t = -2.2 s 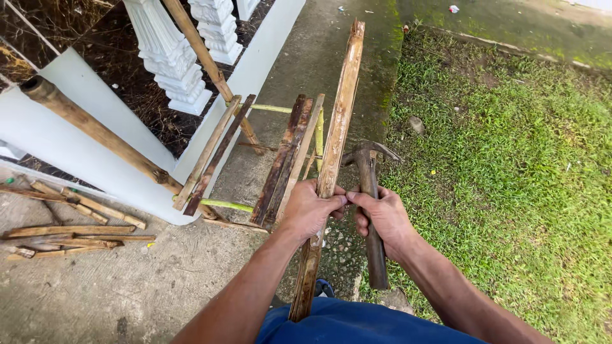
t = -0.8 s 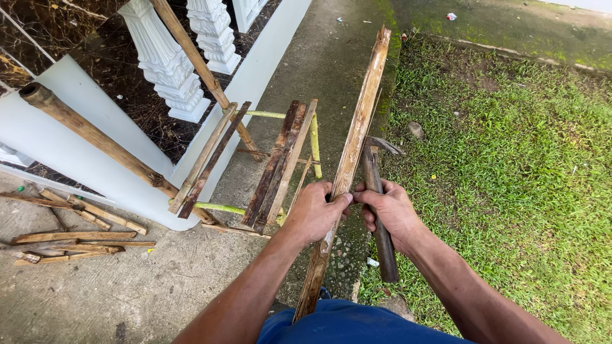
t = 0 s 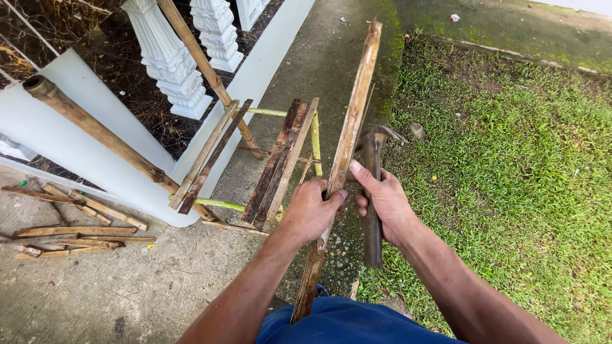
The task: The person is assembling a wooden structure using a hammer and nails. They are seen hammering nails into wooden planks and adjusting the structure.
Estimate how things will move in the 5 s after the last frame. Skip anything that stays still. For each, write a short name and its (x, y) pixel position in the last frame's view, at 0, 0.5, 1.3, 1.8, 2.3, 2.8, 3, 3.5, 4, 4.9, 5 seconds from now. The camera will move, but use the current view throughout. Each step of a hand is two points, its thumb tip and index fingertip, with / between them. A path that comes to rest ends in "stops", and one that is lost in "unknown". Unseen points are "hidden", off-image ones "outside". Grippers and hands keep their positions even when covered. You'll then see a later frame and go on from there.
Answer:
claw hammer with wooden handle: (373, 174) (371, 169) (374, 171) (368, 168) (333, 138) (307, 128) (305, 134) (301, 111) (309, 116) (285, 123) (280, 125)
pale split bamboo slat: (339, 170) (348, 168) (349, 171) (343, 171) (325, 158) (275, 148) (263, 146) (258, 153) (269, 159) (270, 161) (268, 165)
left hand: (341, 195)/(329, 196) (314, 181)/(314, 181) (300, 197)/(297, 190) (295, 193)/(300, 196) (315, 207)/(311, 207) (264, 179)/(252, 179) (252, 181)/(238, 177) (246, 181)/(234, 177) (257, 190)/(246, 189) (237, 206)/(239, 207) (235, 214)/(238, 213)
right hand: (356, 168)/(358, 175) (351, 166)/(355, 170) (355, 171)/(359, 173) (352, 165)/(350, 163) (317, 131)/(320, 143) (293, 122)/(295, 130) (293, 133)/(299, 143) (292, 115)/(298, 121) (303, 121)/(309, 125) (271, 129)/(275, 128) (270, 131)/(270, 125)

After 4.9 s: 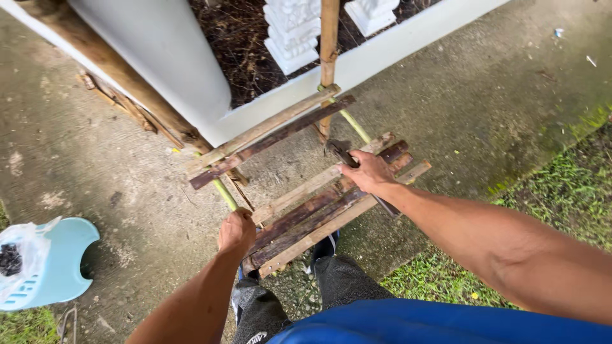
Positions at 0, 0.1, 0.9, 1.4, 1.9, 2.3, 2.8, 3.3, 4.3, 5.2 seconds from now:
claw hammer with wooden handle: (361, 172) (355, 169) (342, 191) (341, 196) (344, 196) (347, 200) (369, 229) (379, 260) (389, 319) (524, 236)
pale split bamboo slat: (320, 182) (315, 183) (313, 181) (315, 181) (314, 183) (308, 185) (309, 203) stops
left hand: (245, 218)/(249, 215) (237, 223)/(244, 219) (238, 229)/(238, 238) (239, 232)/(239, 233) (241, 234)/(239, 238) (229, 237)/(226, 241) (260, 240)/(271, 237) (331, 245)/(342, 234) (347, 288)/(363, 282) (466, 242)/(479, 242)
right hand: (340, 169)/(348, 166) (338, 169)/(346, 158) (332, 196)/(337, 193) (330, 201)/(334, 198) (333, 201)/(337, 200) (337, 204)/(341, 202) (351, 233)/(357, 234) (355, 268)/(360, 252) (376, 333)/(375, 309) (500, 246)/(505, 241)

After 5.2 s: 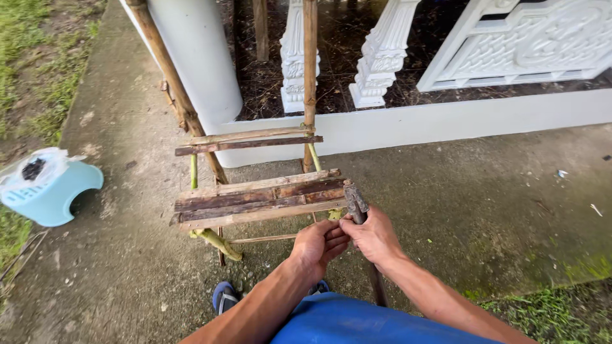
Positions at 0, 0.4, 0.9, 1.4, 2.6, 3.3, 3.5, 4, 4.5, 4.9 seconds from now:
claw hammer with wooden handle: (361, 220) (362, 218) (365, 214) (367, 217) (374, 206) (365, 198) (368, 192) (386, 164) (389, 157) (377, 165)
left hand: (330, 220)/(339, 225) (333, 214)/(332, 217) (335, 214)/(333, 219) (340, 217)/(338, 219) (333, 210)/(340, 212) (343, 199)/(339, 203) (342, 192)/(342, 196) (335, 174)/(335, 180) (340, 178)/(338, 183) (320, 174)/(320, 178)
right hand: (341, 220)/(349, 220) (341, 221)/(349, 219) (343, 221)/(350, 221) (348, 223)/(353, 223) (351, 211)/(356, 209) (348, 202)/(353, 199) (350, 195)/(355, 192) (371, 164)/(372, 168) (373, 147)/(369, 159) (363, 158)/(363, 169)

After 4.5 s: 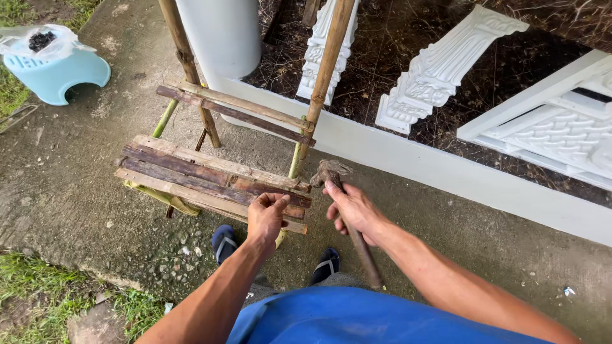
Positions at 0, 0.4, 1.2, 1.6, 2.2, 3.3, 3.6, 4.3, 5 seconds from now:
claw hammer with wooden handle: (344, 205) (329, 206) (328, 178) (313, 171) (315, 174) (311, 161) (310, 168) (313, 156) (311, 172)
left hand: (286, 199)/(283, 204) (268, 185)/(267, 190) (280, 162)/(277, 162) (285, 166)/(284, 165) (289, 166)/(289, 166) (290, 168)/(287, 169) stops
right hand: (331, 187)/(325, 196) (316, 193)/(316, 203) (318, 170)/(322, 178) (307, 168)/(309, 172) (309, 170)/(310, 176) (305, 160)/(306, 166) (307, 168)/(306, 165) (307, 156)/(310, 163) (309, 171)/(309, 169)

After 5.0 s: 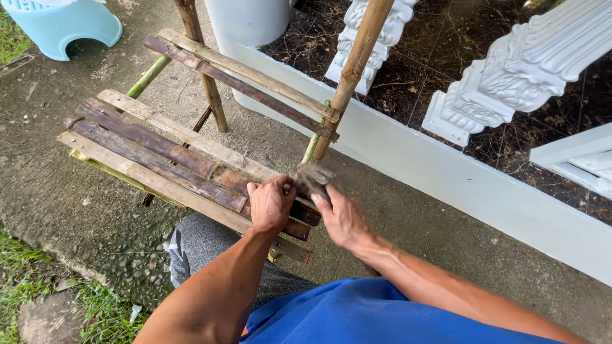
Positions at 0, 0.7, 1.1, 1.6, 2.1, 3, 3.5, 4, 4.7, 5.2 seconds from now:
claw hammer with wooden handle: (322, 195) (328, 180) (324, 190) (324, 195) (325, 194) (328, 192) (326, 173) (321, 176) (322, 183) (325, 186)
left hand: (296, 187)/(293, 188) (297, 186)/(294, 186) (297, 189)/(292, 187) (297, 193)/(290, 192) (299, 192)/(290, 193) (298, 191)/(291, 194) (299, 192)/(291, 194) (298, 191)/(292, 194) (278, 182)/(277, 189) (252, 179)/(263, 189)
right hand: (319, 195)/(320, 190) (320, 182)/(320, 174) (317, 193)/(319, 197) (319, 196)/(321, 199) (316, 194)/(319, 197) (320, 194)/(321, 196) (314, 174)/(324, 181) (312, 182)/(322, 187) (317, 193)/(324, 189) (317, 195)/(325, 187)

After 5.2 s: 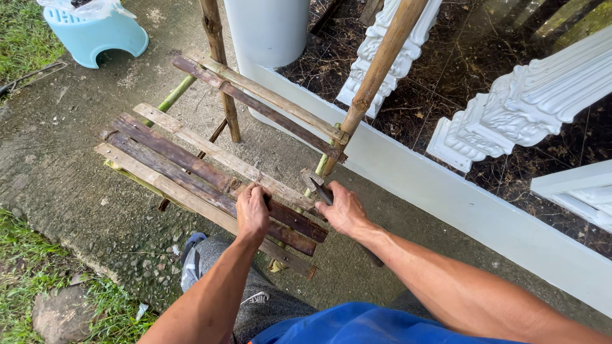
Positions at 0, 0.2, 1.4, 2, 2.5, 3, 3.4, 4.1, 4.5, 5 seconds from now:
claw hammer with wooden handle: (327, 198) (324, 197) (251, 219) (271, 232) (291, 274) (254, 276) (181, 259) (176, 247) (186, 225) (196, 207)
left hand: (257, 189)/(268, 199) (249, 188)/(260, 196) (144, 189)/(154, 201) (143, 201)/(154, 213) (157, 231)/(169, 243) (128, 221)/(140, 232) (79, 196)/(90, 209) (47, 175)/(64, 187) (66, 160)/(83, 165) (73, 139)/(93, 144)
right hand: (319, 206)/(327, 198) (312, 203)/(322, 202) (229, 204)/(248, 192) (245, 225)/(263, 219) (269, 269)/(276, 271) (228, 269)/(240, 264) (154, 247)/(176, 241) (149, 232)/(167, 237) (162, 208)/(173, 216) (170, 195)/(188, 203)

